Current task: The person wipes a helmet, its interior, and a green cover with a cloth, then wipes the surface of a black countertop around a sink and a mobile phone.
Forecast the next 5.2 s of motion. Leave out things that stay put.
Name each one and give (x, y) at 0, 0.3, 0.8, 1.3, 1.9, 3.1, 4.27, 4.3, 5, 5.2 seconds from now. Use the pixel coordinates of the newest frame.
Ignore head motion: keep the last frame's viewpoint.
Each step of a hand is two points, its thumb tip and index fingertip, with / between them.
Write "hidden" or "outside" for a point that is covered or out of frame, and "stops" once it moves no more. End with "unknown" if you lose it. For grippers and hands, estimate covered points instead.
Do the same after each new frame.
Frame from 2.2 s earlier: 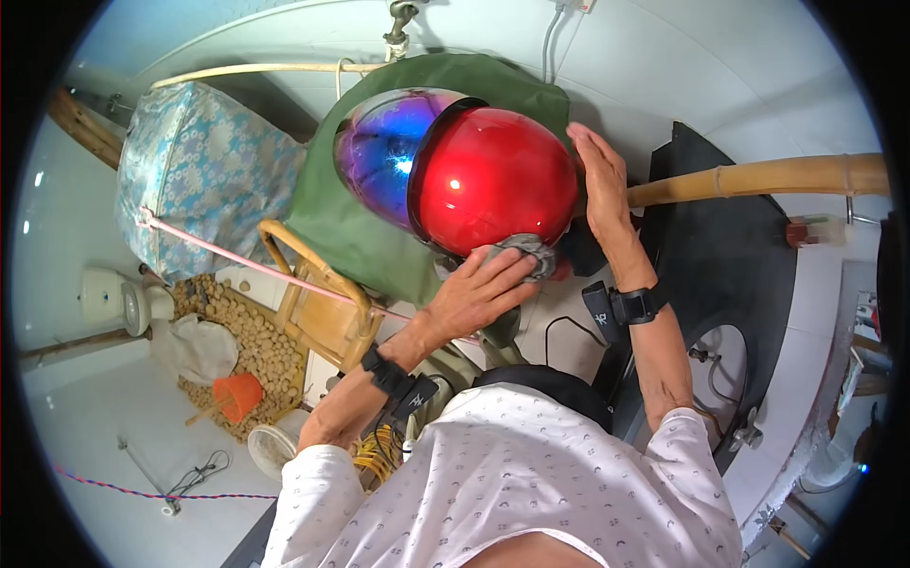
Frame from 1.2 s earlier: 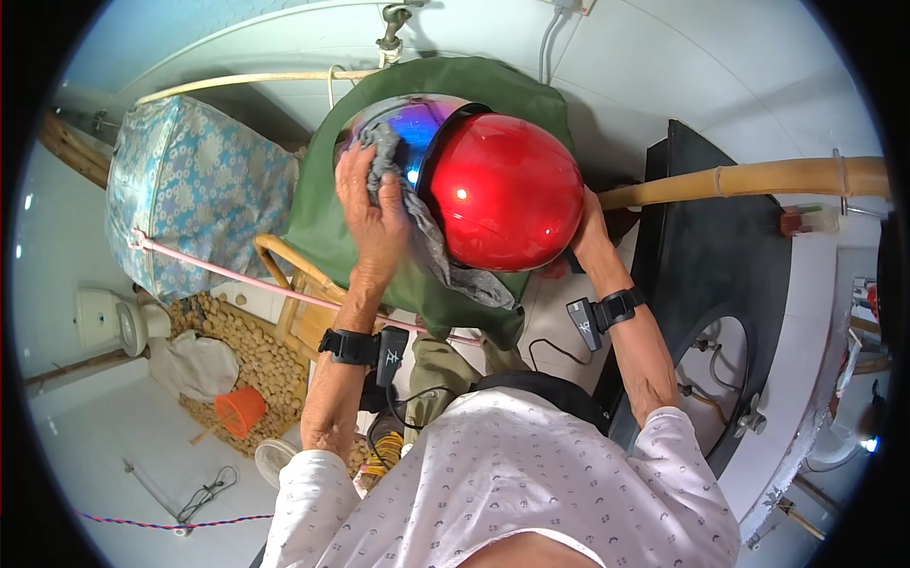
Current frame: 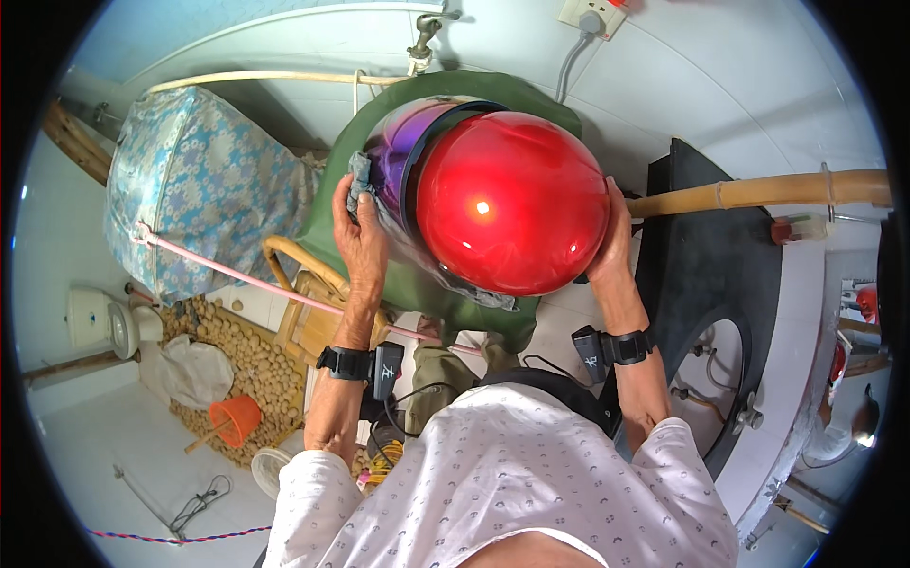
red helmet with iridescent visor: (491, 196) (476, 202) (460, 219) (467, 249) (488, 256) (473, 272) (482, 271) (481, 271) (475, 276) (479, 280)
grey cloth: (370, 192) (341, 213) (331, 237) (276, 244) (369, 181) (379, 188) (375, 191) (374, 192) (342, 204) (430, 205)
left hand: (365, 194)/(352, 173) (338, 220)/(331, 202) (313, 234)/(315, 216) (252, 235)/(245, 216) (383, 190)/(371, 167) (381, 199)/(376, 174) (378, 205)/(369, 179) (377, 205)/(368, 179) (351, 226)/(336, 200) (434, 242)/(449, 207)
right hand: (609, 181)/(585, 178) (608, 161)/(578, 169) (490, 305)/(525, 258) (499, 350)/(518, 313) (524, 374)/(536, 342) (527, 298)/(528, 263) (586, 248)/(602, 218) (583, 242)/(601, 211) (540, 225)/(530, 204) (531, 230)/(513, 188)

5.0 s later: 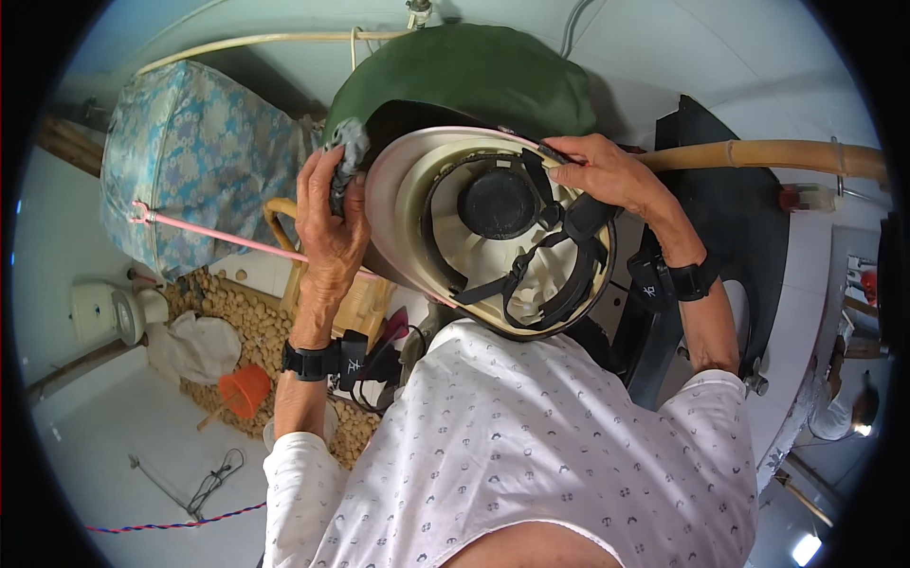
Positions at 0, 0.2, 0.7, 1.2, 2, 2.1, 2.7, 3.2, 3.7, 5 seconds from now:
red helmet with iridescent visor: (486, 224) (489, 229) (486, 224) (480, 224) (471, 229) (469, 229) (474, 228) (471, 225) stops
grey cloth: (347, 153) (439, 152) (393, 170) (380, 204) (350, 260) (344, 262) (379, 227) (390, 247) (381, 255) (390, 255)
left hand: (356, 176)/(340, 150) (443, 190)/(459, 152) (424, 196)/(415, 160) (396, 236)/(392, 200) (403, 285)/(395, 266) (399, 283)/(394, 264) (425, 243)/(411, 215) (477, 229)/(491, 204) (470, 268)/(479, 237) (480, 244)/(502, 221)
right hand: (552, 173)/(541, 153) (543, 177)/(524, 135) (567, 186)/(539, 143) (568, 187)/(535, 138) (564, 193)/(530, 142) (561, 190)/(529, 138) (564, 192)/(536, 146) (564, 188)/(536, 143) (563, 189)/(534, 146) (558, 185)/(528, 139)

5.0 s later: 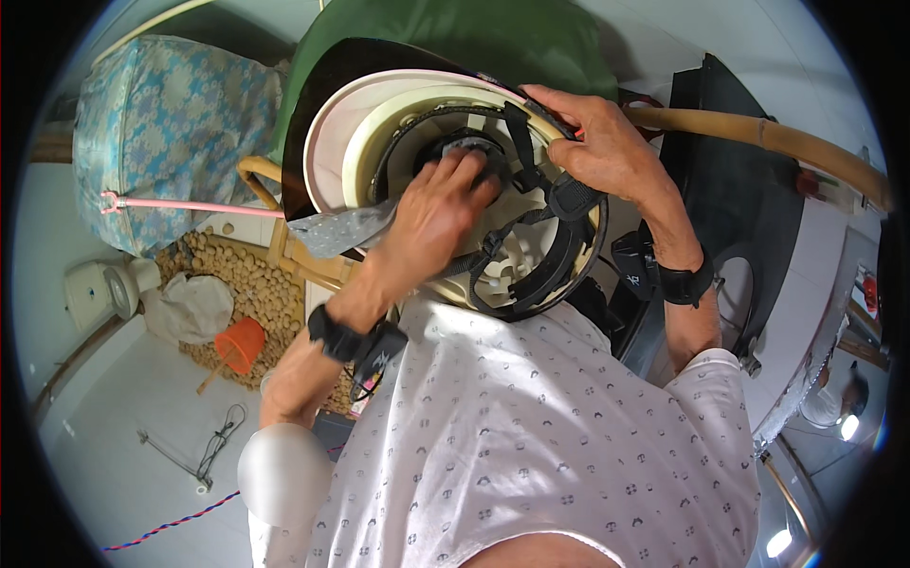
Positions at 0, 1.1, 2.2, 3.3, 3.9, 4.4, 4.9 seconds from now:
red helmet with iridescent visor: (455, 185) (453, 186) (443, 176) (434, 180) stops
grey cloth: (363, 224) (357, 235) (372, 238) (478, 252) (438, 141) (399, 229) (390, 235)
left hand: (466, 207)/(491, 182) (456, 235)/(463, 217) (521, 201)/(533, 180) (491, 253)/(511, 204) (444, 192)/(457, 168) (489, 210)/(519, 182) (507, 208)/(535, 171)
right hand: (560, 146)/(525, 87) (564, 147)/(527, 91) (555, 156)/(532, 92) (554, 178)/(538, 162) (548, 151)/(554, 151) (559, 146)/(559, 151) (563, 144)/(557, 141)

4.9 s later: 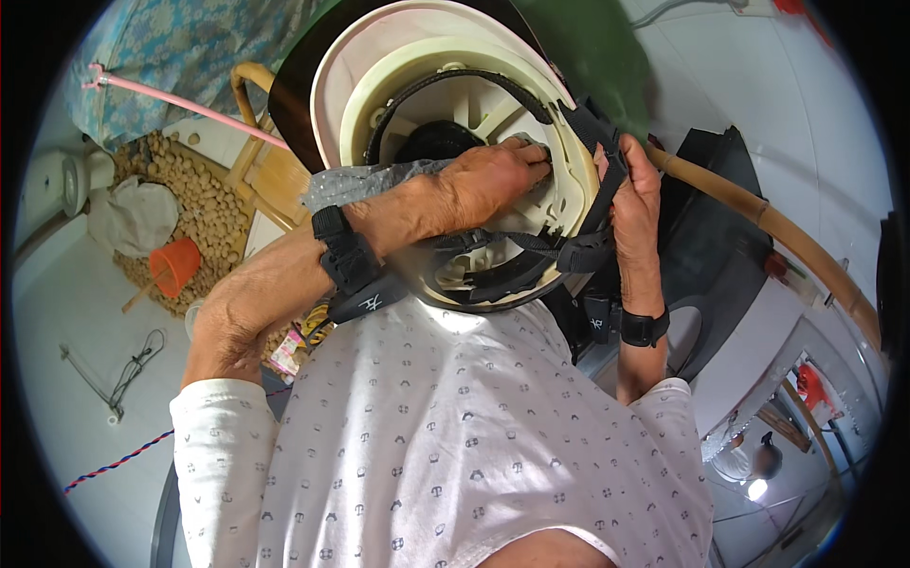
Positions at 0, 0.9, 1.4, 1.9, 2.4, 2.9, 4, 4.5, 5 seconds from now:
red helmet with iridescent visor: (455, 149) (470, 151) (484, 138) (467, 153) (482, 119) (480, 115) (506, 112) (517, 117) (525, 81)
grey cloth: (381, 185) (320, 125) (304, 153) (351, 213) (373, 135) (384, 134) (336, 112) (348, 116) (369, 153)
left hand: (510, 194)/(549, 168) (303, 110)/(298, 74) (288, 142)/(278, 119) (345, 210)/(336, 187) (367, 132)/(362, 109) (370, 137)/(369, 108) (329, 35)/(356, 53) (385, 60)/(380, 73) (353, 85)/(362, 36)
right hand: (601, 154)/(591, 150) (601, 154)/(590, 155) (642, 150)/(626, 131) (608, 173)/(595, 163) (616, 176)/(605, 150) (597, 163)/(604, 141) (620, 171)/(637, 170) (641, 181)/(640, 110) (641, 186)/(652, 117)

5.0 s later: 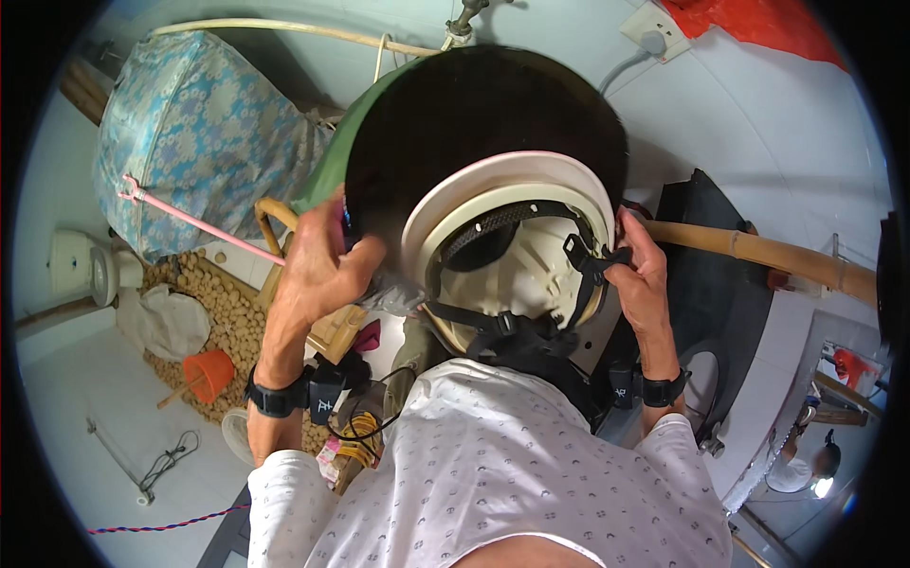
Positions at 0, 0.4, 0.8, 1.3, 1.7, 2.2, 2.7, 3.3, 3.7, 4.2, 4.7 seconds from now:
red helmet with iridescent visor: (495, 213) (519, 165) (532, 178) (523, 193) (524, 198) (529, 171) (496, 133) (487, 156) (476, 161) (483, 162) (457, 172)
grey cloth: (387, 291) (412, 286) (409, 287) (405, 288) (403, 288) (399, 278) (309, 295) (448, 255) (456, 267) (468, 285) (405, 279)
left hand: (367, 241)/(366, 195) (366, 236)/(360, 128) (379, 266)/(365, 168) (360, 269)/(344, 180) (353, 259)/(351, 168) (384, 249)/(343, 181) (231, 367)/(227, 280) (435, 158)/(435, 130) (566, 254)/(567, 245) (429, 228)/(418, 186) (527, 285)/(541, 253)
right hand: (610, 269)/(609, 204) (604, 226)/(605, 165) (603, 257)/(612, 219) (647, 222)/(553, 215) (610, 236)/(557, 199) (615, 220)/(596, 175) (575, 177)/(553, 141) (556, 227)/(544, 176) (578, 232)/(549, 206) (557, 224)/(547, 173) (563, 230)/(527, 192)

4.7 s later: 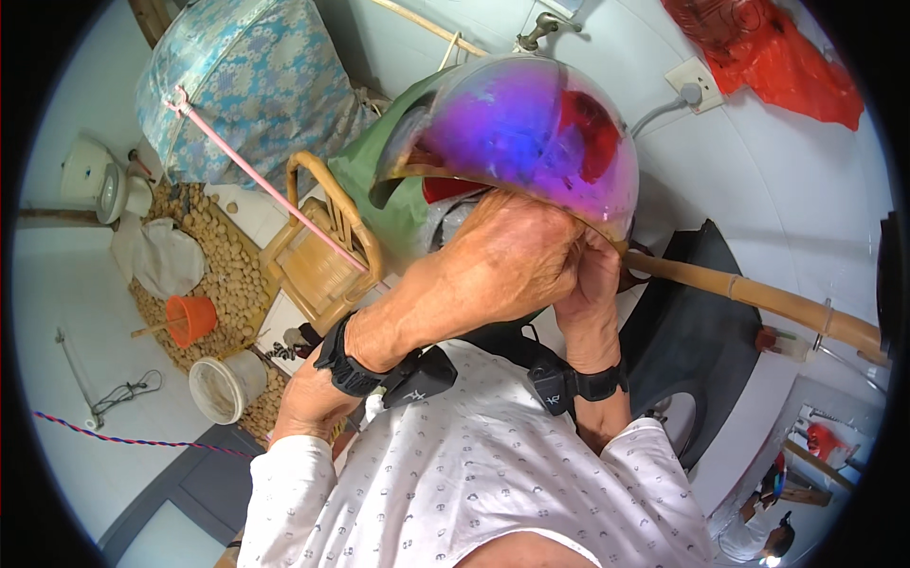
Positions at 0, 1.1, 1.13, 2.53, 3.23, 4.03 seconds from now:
red helmet with iridescent visor: (512, 149) (493, 162) (494, 164) (565, 251) (553, 194) (557, 179)
grey cloth: (448, 224) hidden hidden (451, 234) (396, 283) (411, 243)
left hand: (556, 252)/(573, 228) (543, 263)/(539, 243) (546, 267)/(543, 246) (480, 304)/(472, 206) (394, 265)/(407, 189) (383, 175)/(429, 110)
right hand: (591, 219)/(567, 180) (582, 216)/(560, 177) (583, 222)/(562, 182) (633, 262)/(617, 222) (574, 265)/(566, 209) (543, 250)/(546, 207)

